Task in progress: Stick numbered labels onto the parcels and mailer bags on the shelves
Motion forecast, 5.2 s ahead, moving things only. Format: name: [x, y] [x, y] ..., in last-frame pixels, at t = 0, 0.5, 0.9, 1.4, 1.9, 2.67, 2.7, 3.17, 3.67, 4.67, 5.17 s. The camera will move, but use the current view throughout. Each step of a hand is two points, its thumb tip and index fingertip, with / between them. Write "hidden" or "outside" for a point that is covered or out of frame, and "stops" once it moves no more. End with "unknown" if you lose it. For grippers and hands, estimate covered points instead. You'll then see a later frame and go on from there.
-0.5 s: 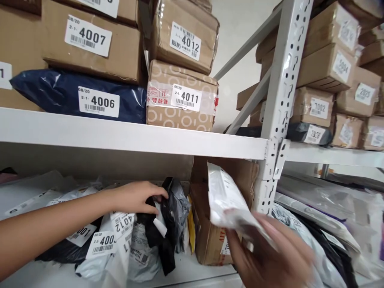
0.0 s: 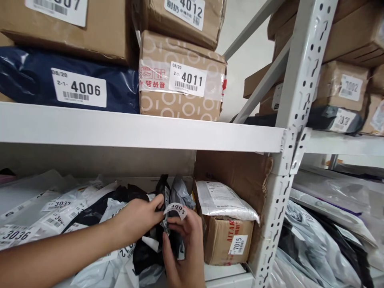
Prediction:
white 4005 number label: [176, 210] [188, 218] [172, 214] [171, 218] [171, 217] [165, 223] [166, 223] [164, 252] [161, 256] hidden hidden
black mailer with shipping label: [163, 208] [158, 212] [158, 213] [158, 215] [159, 213] [156, 213] [157, 213] [157, 221] [157, 223] [158, 225] [159, 229]
crumpled black mailer bag: [145, 240] [133, 210] [133, 213] [133, 251] [134, 253] [133, 257] [133, 257] [131, 263] stops
left hand: [148, 217]/[154, 219] [124, 232]/[132, 243] [129, 234]/[134, 242] [143, 232]/[158, 227] [148, 220]/[159, 224] [143, 223]/[154, 229] [143, 223]/[154, 229] [142, 225]/[163, 225] [143, 230]/[162, 231] stops
right hand: [175, 236]/[184, 212] [173, 237]/[194, 218] [165, 240]/[180, 215] [166, 242]/[178, 218] [170, 235]/[177, 217] [166, 235]/[170, 218] [167, 234]/[171, 218] [168, 252]/[171, 241] [163, 259]/[171, 248] unknown

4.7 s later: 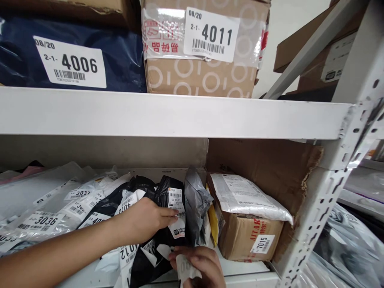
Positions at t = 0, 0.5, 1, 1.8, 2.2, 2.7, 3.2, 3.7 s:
white 4005 number label: hidden hidden [210, 240] [202, 225] [162, 230] [168, 228] [164, 223] hidden
black mailer with shipping label: [172, 216] [174, 220] [172, 217] [169, 216] [166, 209] [168, 208] stops
crumpled black mailer bag: [146, 254] [147, 254] [149, 254] [147, 205] [148, 197] [148, 197] [148, 197] hidden
left hand: [158, 220]/[177, 221] [158, 220]/[177, 222] [161, 229]/[179, 222] [154, 232]/[155, 228] [141, 241]/[151, 245] [144, 237]/[159, 237] [143, 231]/[154, 220] [146, 206]/[161, 205]

